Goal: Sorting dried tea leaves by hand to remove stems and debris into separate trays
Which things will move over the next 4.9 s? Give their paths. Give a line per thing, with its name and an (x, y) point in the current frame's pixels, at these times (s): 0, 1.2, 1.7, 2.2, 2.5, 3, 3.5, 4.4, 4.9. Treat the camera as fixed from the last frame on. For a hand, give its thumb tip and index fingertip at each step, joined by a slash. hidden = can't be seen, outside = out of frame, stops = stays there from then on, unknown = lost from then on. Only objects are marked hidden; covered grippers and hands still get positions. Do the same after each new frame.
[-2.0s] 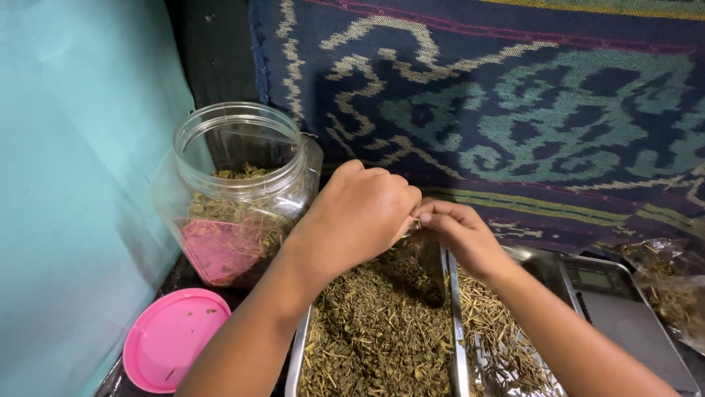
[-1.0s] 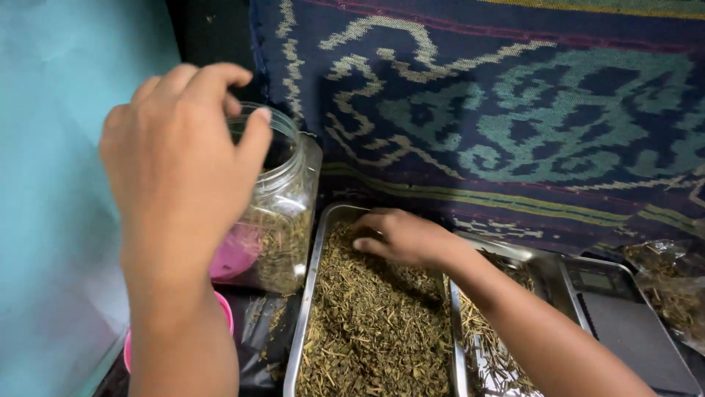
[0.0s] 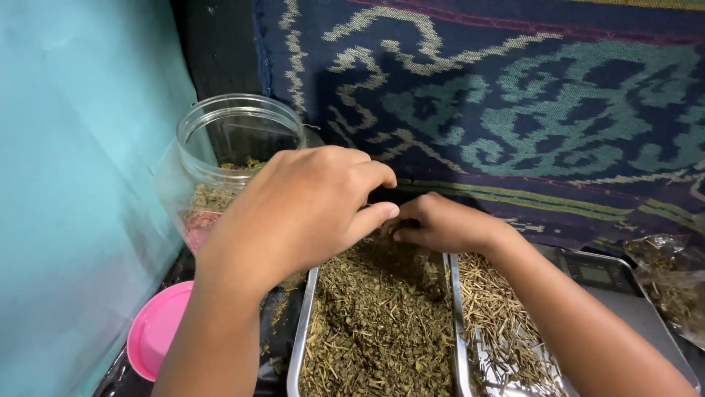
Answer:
left hand: (391, 214)/(386, 181) (397, 221)/(394, 188) (394, 222)/(391, 191) (396, 222)/(393, 191) (396, 225)/(394, 191) (395, 234)/(391, 215) (389, 222)/(377, 225) (398, 241)/(378, 230) (396, 242)/(382, 228)
right hand: (396, 239)/(387, 235) (368, 244)/(368, 247) (390, 277)/(385, 277) (402, 281)/(394, 280) (418, 276)/(417, 272) (411, 266)/(411, 259) (374, 272)/(389, 260) (465, 318)/(454, 313) (400, 268)/(388, 256)

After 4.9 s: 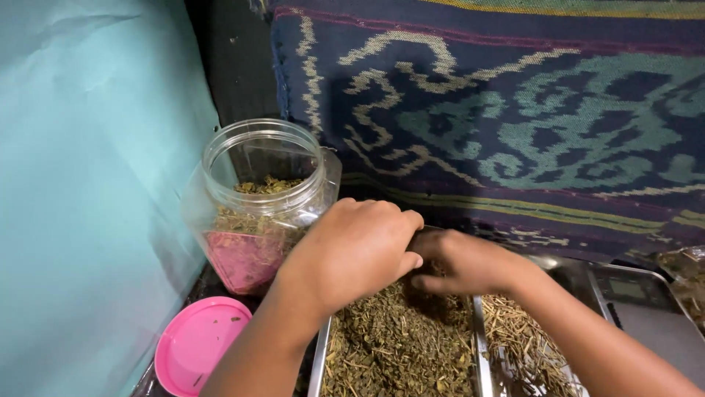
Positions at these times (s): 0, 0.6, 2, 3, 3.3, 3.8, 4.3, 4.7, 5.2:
dried tea sprig: hidden hidden (406, 296) (390, 175) hidden hidden hidden hidden hidden
left hand: (415, 260)/(400, 246) (415, 261)/(404, 241) (412, 274)/(380, 270) (377, 171)/(366, 180) (293, 136)/(278, 111) (418, 231)/(416, 207) (416, 231)/(409, 207) stops
right hand: (419, 285)/(407, 272) (414, 324)/(393, 273) (418, 305)/(419, 305) (446, 303)/(436, 290) (437, 324)/(426, 313) (394, 342)/(381, 293) (387, 337)/(358, 285) (404, 288)/(393, 257) (400, 296)/(391, 263)

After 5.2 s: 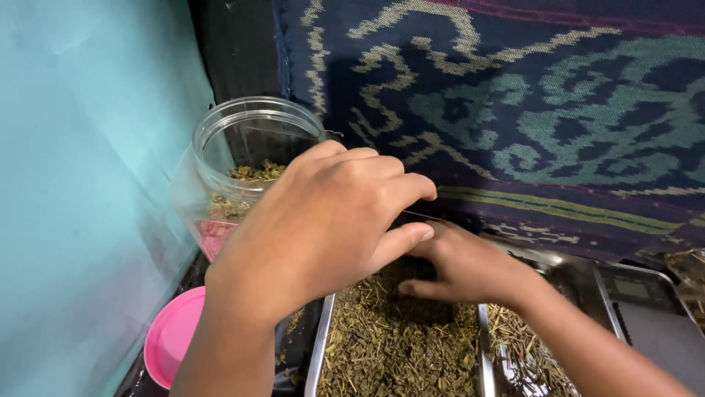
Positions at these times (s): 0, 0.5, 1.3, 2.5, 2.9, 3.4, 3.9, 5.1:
dried tea sprig: hidden hidden hidden hidden hidden hidden (447, 240) (464, 216)
left hand: (426, 232)/(422, 200) (426, 232)/(421, 200) (430, 237)/(430, 199) (424, 236)/(422, 204) (423, 234)/(423, 200) (426, 234)/(426, 200) (448, 256)/(435, 236) (461, 217)/(441, 218)
right hand: (403, 293)/(394, 257) (372, 266)/(368, 271) (386, 253)/(378, 248) (424, 286)/(419, 317) (446, 299)/(408, 252) (437, 353)/(446, 332) (456, 247)/(445, 239) (470, 221)/(444, 222)

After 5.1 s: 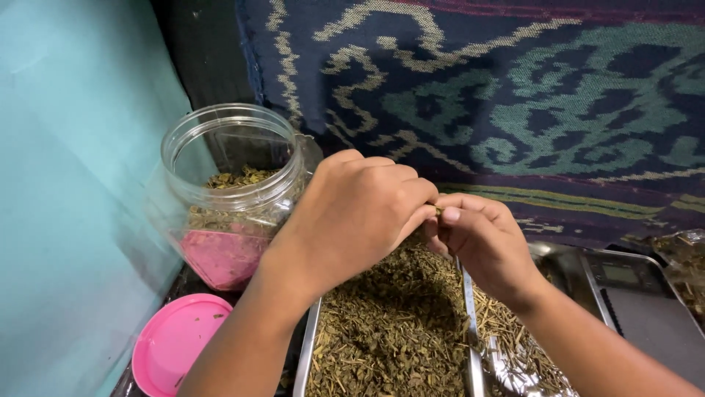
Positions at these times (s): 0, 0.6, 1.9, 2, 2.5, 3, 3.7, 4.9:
dried tea sprig: (437, 211) (433, 219) (390, 180) (367, 148) hidden hidden hidden hidden
left hand: (432, 212)/(413, 214) (425, 210)/(404, 224) (380, 178)/(370, 185) (354, 131)/(361, 139) (283, 115)/(269, 110) (334, 137)/(315, 134) (346, 145)/(329, 141) (426, 225)/(423, 204)
right hand: (444, 215)/(420, 217) (442, 217)/(431, 217) (399, 250)/(392, 234) (387, 254)/(383, 235) (342, 251)/(339, 229) (352, 266)/(343, 267) (365, 263)/(362, 242) (414, 258)/(411, 248)

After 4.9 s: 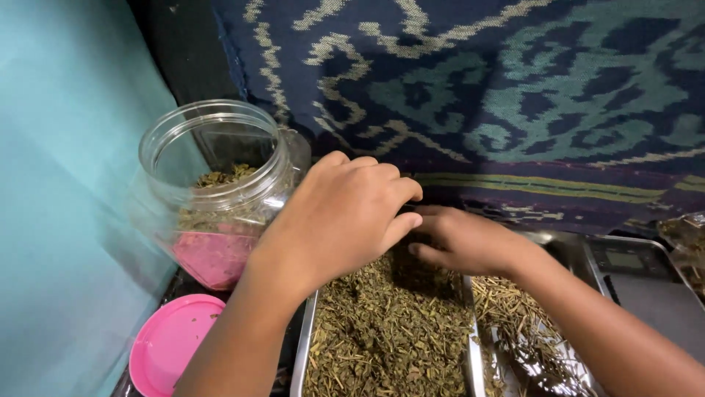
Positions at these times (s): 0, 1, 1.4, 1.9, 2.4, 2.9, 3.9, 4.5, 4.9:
left hand: (416, 220)/(412, 199) (405, 229)/(399, 207) (400, 233)/(390, 228) (401, 224)/(389, 235) (393, 219)/(385, 229) (395, 225)/(392, 212) (401, 234)/(394, 230) (387, 257)/(389, 275) (398, 232)/(382, 247)
right hand: (409, 253)/(406, 243) (429, 335)/(419, 344) (386, 236)/(385, 233) (367, 255)/(363, 254) (417, 267)/(384, 258) (422, 334)/(398, 301) (420, 264)/(401, 240) (463, 275)/(450, 256) (442, 290)/(431, 271)

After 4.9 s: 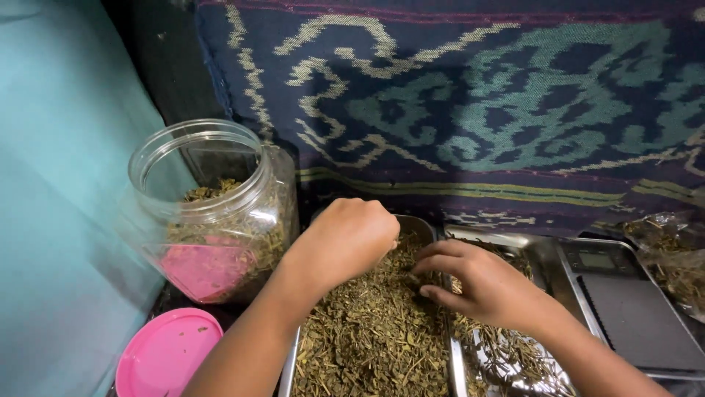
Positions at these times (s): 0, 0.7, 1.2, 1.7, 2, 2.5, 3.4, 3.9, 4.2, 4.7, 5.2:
left hand: (380, 239)/(365, 254) (363, 232)/(359, 245) (364, 239)/(366, 228) (363, 225)/(374, 220) (376, 264)/(371, 256) (386, 309)/(382, 292) (270, 123)/(267, 117) (269, 136)/(279, 121) (368, 219)/(377, 202) (377, 230)/(359, 238) (370, 236)/(355, 238)
right hand: (423, 293)/(413, 275) (360, 249)/(356, 243) (350, 255)/(351, 268) (378, 252)/(367, 270) (426, 247)/(388, 254) (427, 253)/(413, 261) (396, 290)/(386, 273) (374, 266)/(367, 248) (340, 253)/(340, 245) (365, 288)/(342, 269) (394, 296)/(363, 278)

